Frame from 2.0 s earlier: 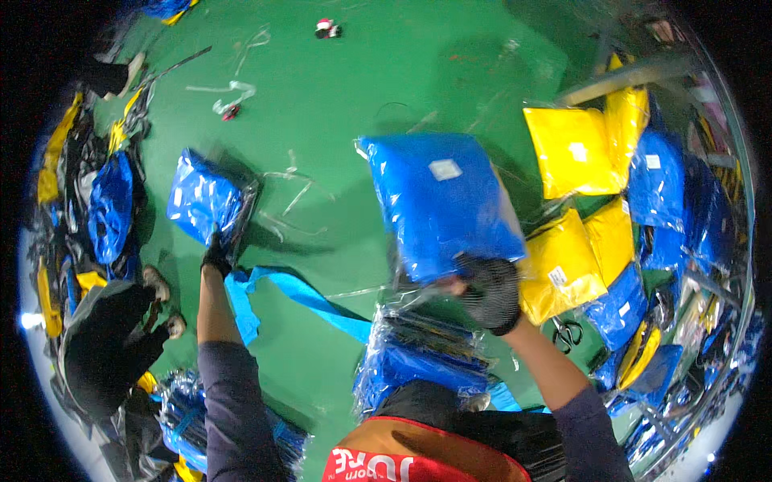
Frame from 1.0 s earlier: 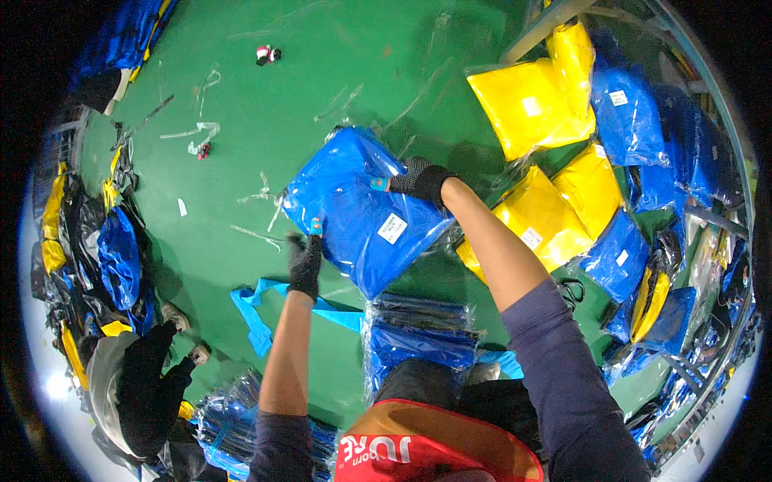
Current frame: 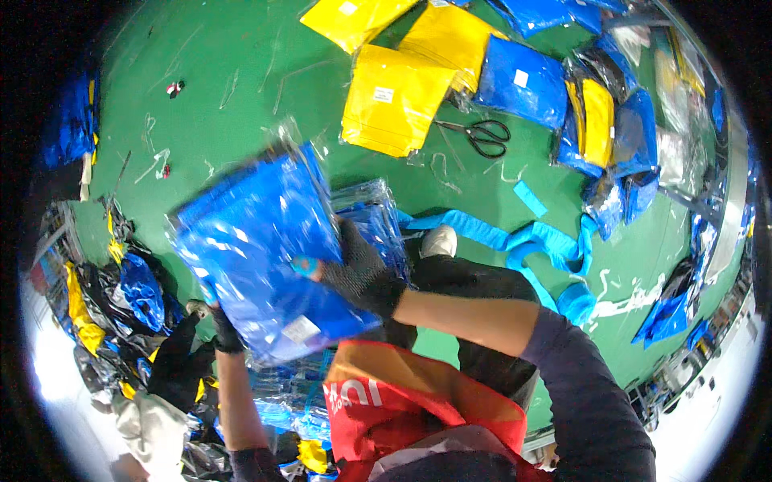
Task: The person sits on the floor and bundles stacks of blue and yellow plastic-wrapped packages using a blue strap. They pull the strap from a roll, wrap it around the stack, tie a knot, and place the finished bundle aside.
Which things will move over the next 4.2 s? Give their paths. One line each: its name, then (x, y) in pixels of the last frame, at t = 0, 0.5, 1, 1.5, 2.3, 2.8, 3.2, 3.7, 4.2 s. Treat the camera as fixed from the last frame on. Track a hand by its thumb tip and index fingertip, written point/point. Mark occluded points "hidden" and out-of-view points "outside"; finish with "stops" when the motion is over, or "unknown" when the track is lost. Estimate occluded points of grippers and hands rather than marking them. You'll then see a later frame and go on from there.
blue plastic-wrapped package: (271, 255) (352, 275) (336, 265) hidden hidden hidden hidden hidden hidden
stack of blue plastic-wrapped packages: (372, 227) (372, 227) (345, 227) (347, 222) (350, 206) (364, 224) (358, 223) (341, 215) (346, 218)
left hand: (206, 289)/(225, 270) (294, 286)/(310, 279) (306, 288)/(305, 285) (337, 239)/(315, 222) (334, 210)/(321, 200) (367, 211)/(363, 193) (370, 212)/(365, 194) (314, 230)/(291, 229) (325, 243)/(316, 246)
right hand: (303, 268)/(325, 224) (376, 284)/(400, 254) (373, 291)/(394, 256) (365, 229)/(400, 214) (368, 199)/(398, 188) (390, 253)/(408, 246) (393, 250)/(412, 236) (377, 195)/(408, 182) (383, 177)/(394, 170)

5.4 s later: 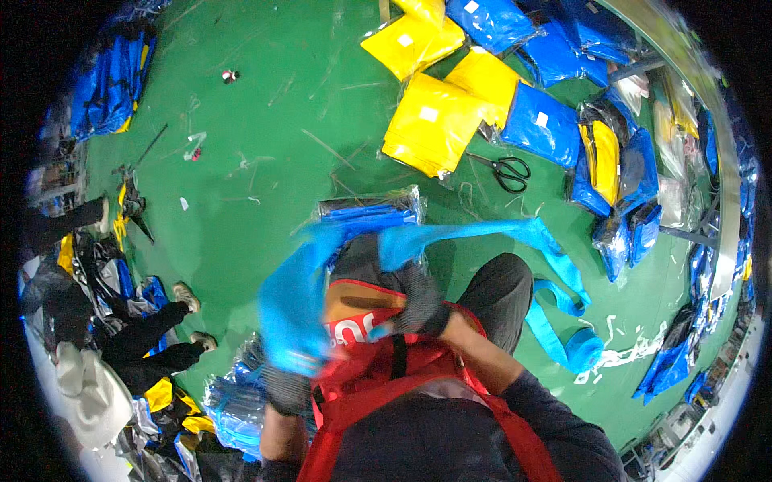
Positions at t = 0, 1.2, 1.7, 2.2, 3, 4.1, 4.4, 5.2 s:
stack of blue plastic-wrapped packages: (369, 219) (369, 219) (369, 219) (369, 219) (384, 247) (398, 260) (398, 260) (402, 239)
light blue strap from a roll: (316, 259) (407, 288) (400, 289) (393, 312) (401, 243) (411, 281) (408, 278) (438, 216)
left hand: (316, 336)/(310, 325) (369, 344)/(361, 325) (352, 325)/(352, 312) (354, 301)/(355, 274) (366, 328)/(364, 322) (368, 314)/(366, 315) (367, 314)/(365, 313) (341, 270)/(339, 266)
right hand: (391, 276)/(402, 246) (551, 381)/(543, 387) (429, 262)/(424, 254) (435, 359)/(438, 365) (383, 182)/(384, 174) (418, 216)/(424, 212) (415, 208)/(419, 208) (441, 179)/(443, 185)

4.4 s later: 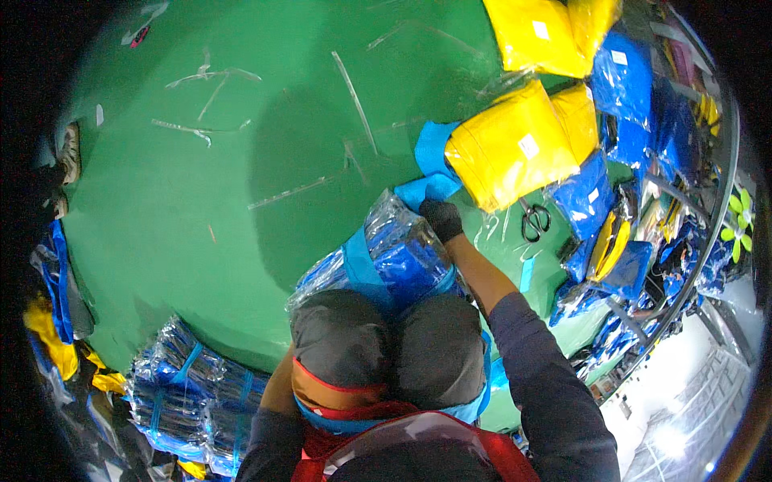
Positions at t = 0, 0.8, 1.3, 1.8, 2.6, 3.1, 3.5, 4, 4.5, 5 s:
stack of blue plastic-wrapped packages: (376, 263) (397, 244) (367, 272) (355, 269) (378, 265) stops
light blue strap from a roll: (364, 265) (439, 255) (402, 289) (354, 411) (406, 291) (398, 309) (396, 302) (393, 293) (402, 382) (381, 401)
left hand: (321, 314)/(316, 310) (310, 270)/(307, 261) (282, 338)/(284, 331) (266, 353)/(264, 348) (324, 332)/(326, 296) (370, 271)/(373, 259) (357, 268)/(339, 252) (378, 244)/(364, 241) (306, 438)/(307, 443) (227, 313)/(204, 317)
right hand: (420, 211)/(423, 211) (487, 216)/(485, 221) (431, 330)/(430, 320) (424, 327)/(427, 320) (364, 324)/(382, 325) (408, 261)/(382, 243) (401, 228)/(387, 216) (401, 241)/(396, 232) (408, 253)/(412, 240) (399, 330)/(401, 314)

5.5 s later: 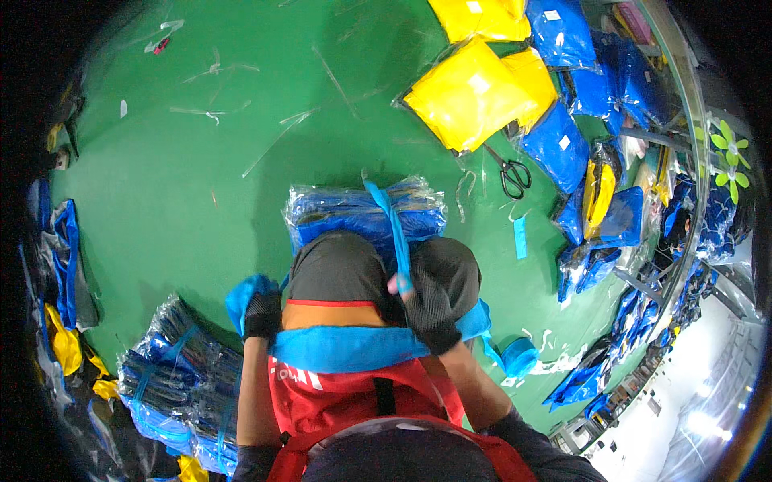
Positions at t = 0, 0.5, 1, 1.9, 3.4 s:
light blue strap from a roll: (356, 347) (349, 345) (345, 354) (375, 359) (324, 262)
left hand: (275, 297)/(272, 292) (296, 263)/(290, 262) (319, 247)/(310, 264) (320, 278)/(317, 269) (275, 259)/(281, 247)
right hand: (403, 283)/(398, 280) (383, 333)/(378, 324) (367, 356)/(366, 338) (268, 249)/(274, 246) (266, 267)/(261, 266)

